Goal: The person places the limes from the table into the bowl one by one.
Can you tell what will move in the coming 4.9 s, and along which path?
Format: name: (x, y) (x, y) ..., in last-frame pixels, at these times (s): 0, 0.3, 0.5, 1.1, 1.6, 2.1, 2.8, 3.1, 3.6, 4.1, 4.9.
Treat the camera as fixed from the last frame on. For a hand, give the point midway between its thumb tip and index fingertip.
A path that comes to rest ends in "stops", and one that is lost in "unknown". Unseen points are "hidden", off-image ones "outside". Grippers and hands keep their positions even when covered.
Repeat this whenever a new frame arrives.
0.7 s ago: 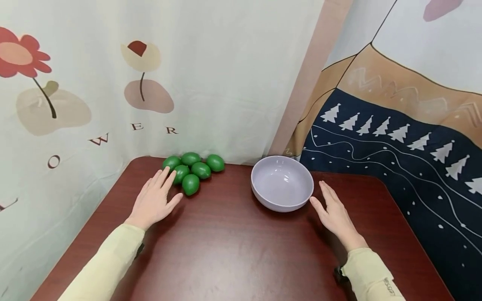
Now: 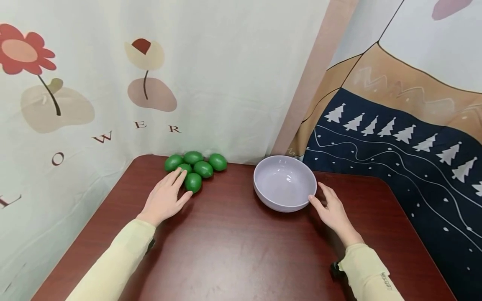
left hand: (181, 182) (183, 183) (184, 183) (187, 181) (188, 182) (187, 182) (187, 182) (187, 183) (186, 183) (187, 185) (192, 182)

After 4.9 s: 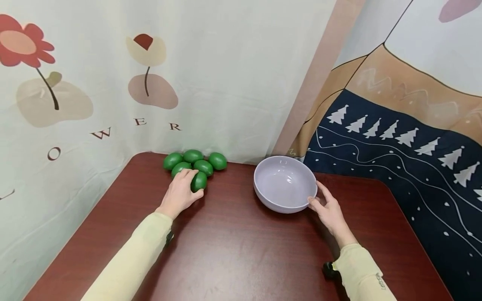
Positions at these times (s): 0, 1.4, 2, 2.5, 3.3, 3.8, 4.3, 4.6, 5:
green lime: (199, 181) (225, 174) (237, 174) (245, 174) (260, 177) (268, 180) (271, 182) (272, 183) (273, 186)
left hand: (192, 181) (220, 174) (231, 174) (240, 174) (256, 177) (263, 182) (266, 185) stops

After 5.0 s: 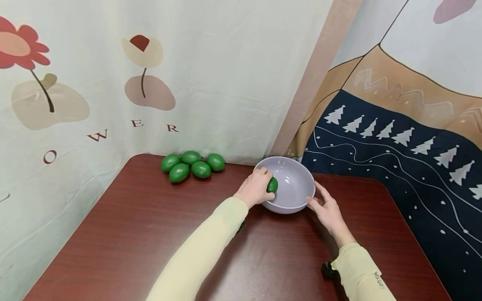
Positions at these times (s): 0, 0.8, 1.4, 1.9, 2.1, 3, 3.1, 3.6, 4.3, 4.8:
left hand: (265, 188) (266, 188) (267, 189) (268, 189) (268, 188) (268, 187) (267, 187) (263, 187) (249, 185) (238, 185)

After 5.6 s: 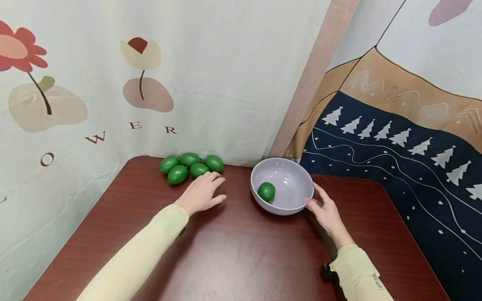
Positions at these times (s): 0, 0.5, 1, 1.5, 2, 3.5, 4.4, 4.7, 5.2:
left hand: (218, 188) (208, 188) (197, 184) (187, 180) (181, 175) stops

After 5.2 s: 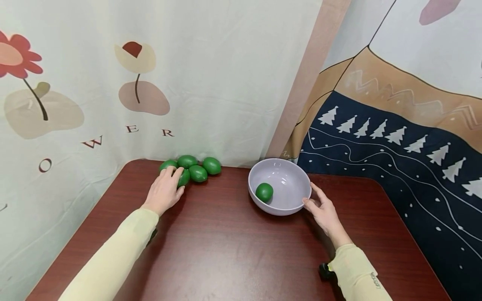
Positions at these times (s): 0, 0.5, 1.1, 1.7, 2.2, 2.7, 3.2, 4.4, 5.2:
green lime: (182, 177) (185, 175) (193, 173) (203, 172) (215, 172) (221, 173) (231, 173) (259, 180) (269, 186)
left hand: (175, 177) (178, 175) (186, 173) (198, 171) (208, 171) (215, 172) (225, 173) (254, 179) (265, 186)

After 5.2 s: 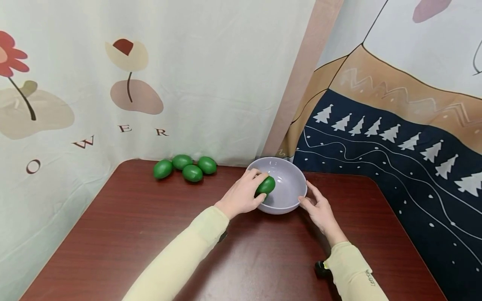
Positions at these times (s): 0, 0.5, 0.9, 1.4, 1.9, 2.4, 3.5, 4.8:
green lime: (265, 186) (269, 190) (272, 193) (274, 195) (273, 195) (272, 197) stops
left hand: (260, 185) (264, 190) (268, 193) (270, 194) (268, 194) (267, 197) (266, 194) (252, 188)

